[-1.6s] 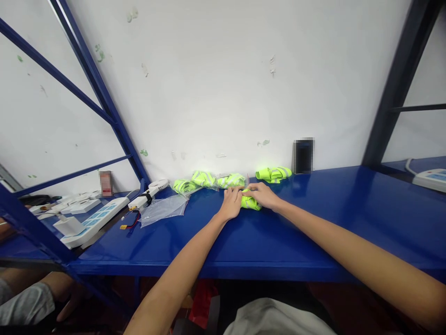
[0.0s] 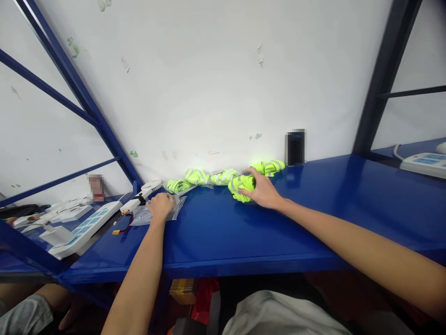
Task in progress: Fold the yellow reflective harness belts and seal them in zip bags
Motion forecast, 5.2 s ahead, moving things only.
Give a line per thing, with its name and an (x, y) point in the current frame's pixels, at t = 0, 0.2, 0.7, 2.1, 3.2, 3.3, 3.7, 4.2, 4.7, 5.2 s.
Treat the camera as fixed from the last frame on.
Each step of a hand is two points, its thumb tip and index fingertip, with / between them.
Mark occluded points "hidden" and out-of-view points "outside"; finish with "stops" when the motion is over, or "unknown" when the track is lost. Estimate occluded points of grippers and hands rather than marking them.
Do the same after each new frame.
clear zip bag: (155, 210) (151, 192) (195, 191) (207, 203) (207, 203) (208, 203) (208, 199) (209, 190) stops
left hand: (170, 196)/(171, 199) (155, 184)/(155, 183) (210, 185)/(214, 183) (223, 200)/(232, 191) (223, 196)/(225, 190) (222, 195)/(224, 190) (222, 192)/(225, 185) (229, 198)/(235, 191) (234, 202)/(230, 174) (239, 201)/(231, 176)
right hand: (240, 190)/(242, 174) (240, 187)/(243, 173) (240, 177)/(241, 174) (246, 177)/(250, 170) (242, 179)/(243, 174) (242, 181)/(243, 176) (239, 189)/(239, 178) (242, 183)/(245, 173) stops

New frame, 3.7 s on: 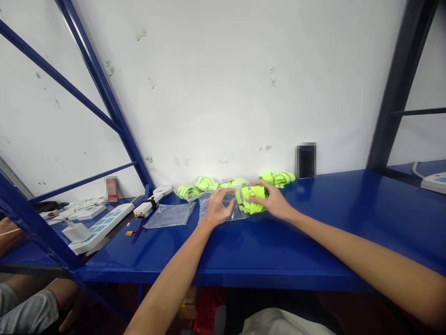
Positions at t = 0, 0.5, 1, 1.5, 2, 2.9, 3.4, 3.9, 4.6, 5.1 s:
yellow reflective harness belt: (250, 199) (256, 195) (254, 197) (253, 196) (249, 198) (245, 207) (230, 204) (226, 209) (212, 213) (219, 213)
clear zip bag: (220, 206) (221, 198) (220, 199) (222, 199) (228, 203) (234, 205) (237, 205) (237, 208) (225, 211) (228, 209)
left hand: (233, 200)/(236, 193) (240, 207)/(246, 199) (244, 211)/(241, 183) (249, 210)/(242, 185) (254, 212)/(251, 189) (256, 219)/(252, 193) (260, 214)/(258, 186) (249, 188)/(247, 196) (235, 188)/(230, 194) (235, 186)/(234, 191)
right hand: (251, 198)/(250, 188) (254, 192)/(256, 183) (252, 194)/(255, 185) (251, 194)/(253, 185) (246, 199)/(248, 179) (246, 206)/(243, 200) unknown

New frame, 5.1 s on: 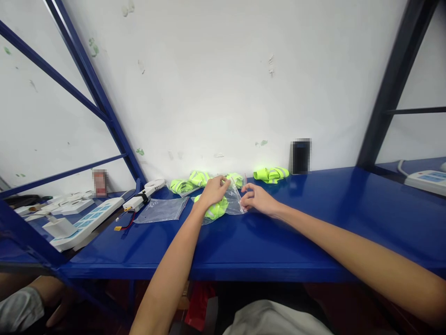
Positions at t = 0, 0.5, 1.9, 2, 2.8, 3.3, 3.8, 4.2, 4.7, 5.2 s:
yellow reflective harness belt: (213, 207) (217, 214) (218, 214) (218, 215) (217, 213) (218, 212) (219, 213) (221, 212) (211, 175) (219, 171)
clear zip bag: (222, 204) (226, 210) (227, 211) (227, 211) (224, 208) (224, 207) (225, 207) (225, 207) (215, 173) (223, 170)
left hand: (230, 181)/(228, 186) (236, 186)/(235, 190) (237, 187)/(236, 190) (236, 186)/(235, 189) (230, 182)/(229, 184) (229, 180)/(229, 181) (231, 181)/(230, 183) (233, 180)/(233, 185) (190, 164)/(196, 161) (212, 186)/(215, 188)
right hand: (241, 205)/(241, 195) (238, 194)/(240, 202) (238, 196)/(243, 204) (238, 196)/(242, 205) (238, 195)/(243, 204) (238, 193)/(240, 200) (237, 191)/(241, 200) (238, 190)/(241, 197) (227, 166)/(224, 171) (262, 170)/(263, 169)

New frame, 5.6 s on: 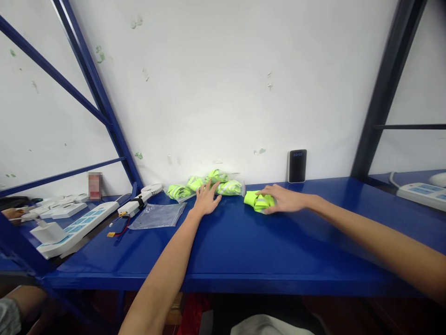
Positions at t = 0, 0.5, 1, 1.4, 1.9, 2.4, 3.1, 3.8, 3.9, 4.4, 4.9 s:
yellow reflective harness belt: (260, 201) (238, 213) (243, 212) (239, 211) (243, 206) (237, 205) (245, 223) (251, 239) (251, 239) (254, 240) (256, 246)
left hand: (221, 196)/(220, 182) (224, 192)/(224, 185) (224, 202)/(228, 200) (224, 200)/(228, 200) (230, 205)/(234, 195) (229, 191)/(226, 200) (221, 190)/(221, 201) (227, 186)/(229, 184) (225, 186)/(229, 186) (221, 185)/(236, 194) (238, 201)/(238, 188)
right hand: (266, 210)/(256, 195) (249, 230)/(231, 205) (263, 214)/(246, 194) (251, 220)/(238, 199) (252, 210)/(245, 192) (246, 204)/(245, 180) (253, 188)/(255, 200) unknown

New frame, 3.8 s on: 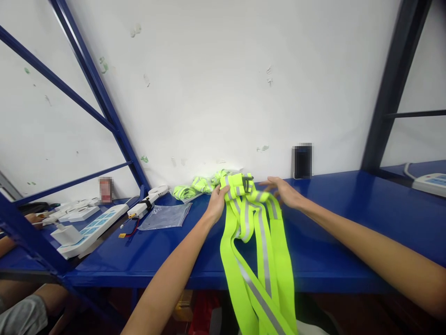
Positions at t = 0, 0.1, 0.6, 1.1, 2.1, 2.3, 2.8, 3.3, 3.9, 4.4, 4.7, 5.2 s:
yellow reflective harness belt: (256, 237) (256, 238) (259, 238) (261, 244) (266, 246) (266, 246) (264, 246) (263, 247) (271, 233) (267, 230) (266, 228) (272, 216)
left hand: (231, 186)/(233, 183) (229, 185)/(232, 185) (225, 185)/(240, 193) (242, 200)/(242, 187) (238, 202)/(238, 194) (233, 200)/(233, 190) (238, 197)/(234, 187) (239, 198)/(233, 186) (235, 210)/(235, 184) (226, 183)/(223, 181) (225, 198)/(223, 189) (262, 238)/(247, 230)

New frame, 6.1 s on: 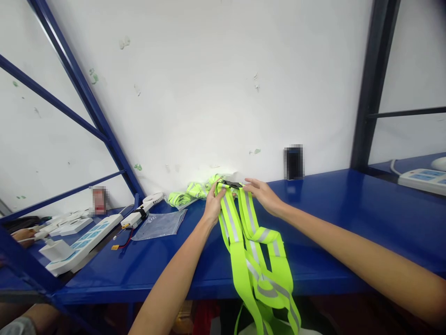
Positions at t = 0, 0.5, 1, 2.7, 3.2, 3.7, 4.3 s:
left hand: (227, 187)/(224, 179) (224, 192)/(235, 192) (230, 196)/(229, 194) unknown
right hand: (244, 187)/(243, 179) (240, 196)/(237, 195) (243, 194)/(245, 199) (244, 198)/(241, 183) (248, 188)/(243, 190) (242, 194)/(241, 183) (244, 196)/(242, 186)

